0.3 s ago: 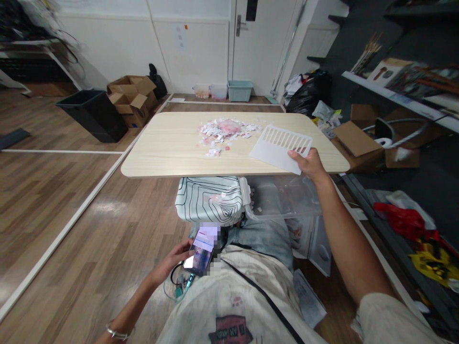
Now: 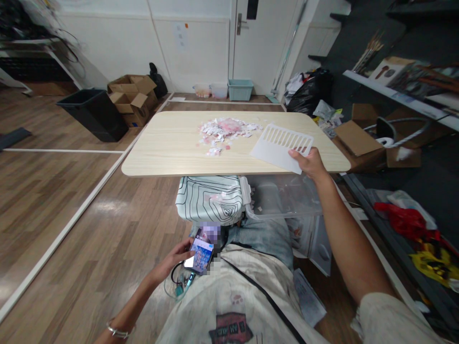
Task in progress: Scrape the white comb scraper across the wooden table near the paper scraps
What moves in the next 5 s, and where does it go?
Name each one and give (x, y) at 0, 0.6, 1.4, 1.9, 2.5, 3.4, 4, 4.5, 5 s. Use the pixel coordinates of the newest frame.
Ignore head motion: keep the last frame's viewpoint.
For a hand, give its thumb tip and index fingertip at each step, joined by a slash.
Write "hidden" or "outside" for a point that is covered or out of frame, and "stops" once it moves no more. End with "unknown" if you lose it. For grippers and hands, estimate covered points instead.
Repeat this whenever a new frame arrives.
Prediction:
white comb scraper: (283, 147) (282, 147) (282, 149) (293, 134) (290, 136) (289, 137) (288, 137) (287, 139) (292, 137)
left hand: (195, 251)/(197, 248) (198, 264)/(201, 247) (196, 267)/(202, 243) (196, 266)/(204, 243) (196, 265)/(203, 242) (195, 255)/(203, 242) (196, 265)/(203, 244) (195, 265)/(203, 240) (195, 265)/(203, 240)
right hand: (286, 150)/(289, 148) (286, 150)/(289, 149) (288, 151)/(288, 150) (300, 139)/(296, 137) (293, 141)/(293, 140) (293, 142)/(292, 141) (294, 141)/(292, 141) (295, 142)/(293, 142) (299, 140)/(294, 139)

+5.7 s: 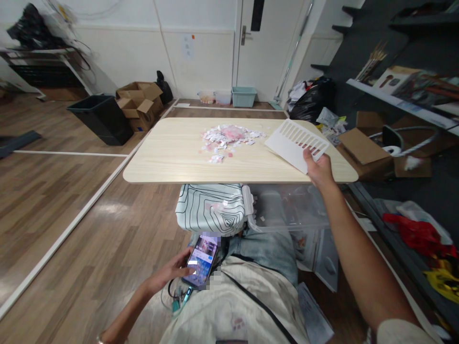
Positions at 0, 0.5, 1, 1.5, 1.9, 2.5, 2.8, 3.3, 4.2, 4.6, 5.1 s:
left hand: (193, 267)/(203, 251) (195, 247)/(200, 254) unknown

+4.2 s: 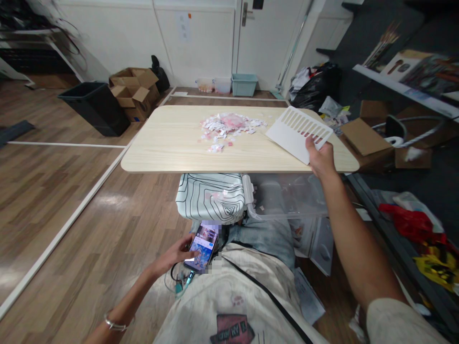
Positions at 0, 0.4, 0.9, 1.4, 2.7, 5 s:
white comb scraper: (298, 134) (298, 134) (298, 134) (298, 133) (299, 134) (286, 138)
left hand: (199, 251)/(203, 241) (201, 254)/(205, 240) (196, 246)/(204, 237) (198, 256)/(204, 240) (191, 257)/(200, 243) (193, 263)/(202, 236)
right hand: (306, 137)/(301, 134) (307, 137)/(302, 134) (306, 136)/(301, 134) (306, 136)/(302, 134) (306, 136)/(301, 134) (290, 142)/(285, 140)

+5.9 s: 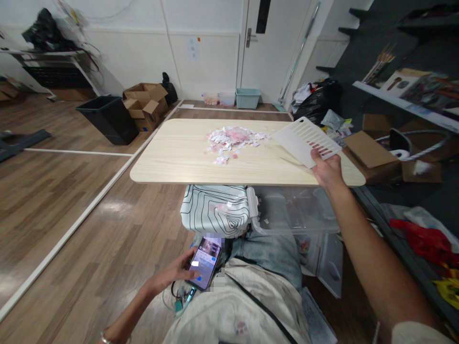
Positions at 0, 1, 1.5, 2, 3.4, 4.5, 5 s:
white comb scraper: (307, 141) (305, 142) (305, 141) (302, 144) (253, 159) (282, 149) (282, 150)
right hand: (309, 149)/(308, 143) (311, 150)/(311, 143) (311, 150)/(313, 142) (307, 151)/(308, 146) (260, 162)/(256, 161) (288, 153)/(284, 149) (290, 152)/(285, 150)

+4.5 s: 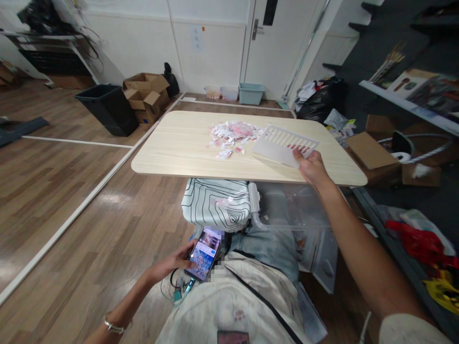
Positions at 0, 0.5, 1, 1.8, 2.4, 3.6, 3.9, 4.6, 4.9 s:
white comb scraper: (285, 146) (286, 146) (259, 161) (273, 143) (285, 144) stops
left hand: (193, 266)/(205, 242) (196, 273)/(207, 244) (195, 275)/(209, 239) (196, 274)/(206, 248) (197, 259)/(206, 248) (190, 270)/(201, 251) (191, 262)/(200, 251) (198, 260)/(201, 252) (203, 262)/(205, 248)
right hand: (292, 150)/(288, 146) (294, 149)/(289, 147) (265, 162)/(259, 162) (278, 149)/(277, 152) (294, 146)/(292, 144) stops

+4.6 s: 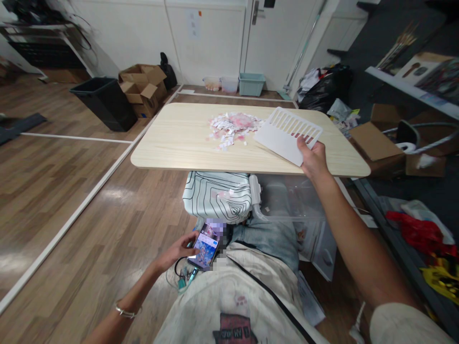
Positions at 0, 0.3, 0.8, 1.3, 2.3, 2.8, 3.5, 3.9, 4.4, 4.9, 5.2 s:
left hand: (201, 250)/(204, 243) (206, 252)/(207, 239) (204, 246)/(206, 240) (205, 259)/(208, 235) (194, 261)/(204, 243) (195, 256)/(203, 244) (199, 261)/(209, 236) stops

